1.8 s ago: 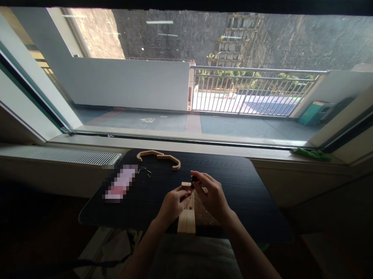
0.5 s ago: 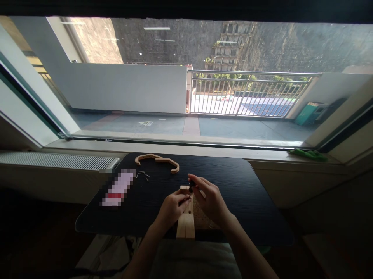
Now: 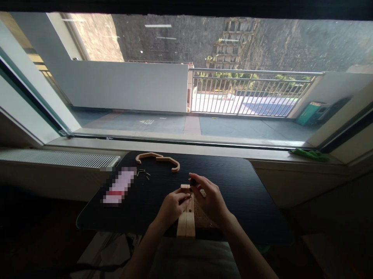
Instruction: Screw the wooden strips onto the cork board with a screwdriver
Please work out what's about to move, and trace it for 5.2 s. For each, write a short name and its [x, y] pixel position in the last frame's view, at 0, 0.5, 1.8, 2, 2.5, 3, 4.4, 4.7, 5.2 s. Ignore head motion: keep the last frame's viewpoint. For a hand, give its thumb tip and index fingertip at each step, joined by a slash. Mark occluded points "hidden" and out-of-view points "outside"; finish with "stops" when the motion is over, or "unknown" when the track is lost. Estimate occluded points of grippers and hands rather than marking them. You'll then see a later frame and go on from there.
left hand: [189, 199]/[194, 198] [190, 199]/[192, 199] [190, 198]/[193, 198] [190, 198]/[193, 199] [189, 199]/[192, 199] [188, 198]/[187, 194] [193, 200]/[192, 199] stops
right hand: [194, 186]/[188, 175] [191, 188]/[188, 178] [194, 186]/[191, 181] [194, 187]/[191, 180] [194, 187]/[191, 181] [194, 187]/[191, 182] [193, 186]/[191, 182] [194, 186]/[192, 182] [194, 187]/[189, 181]

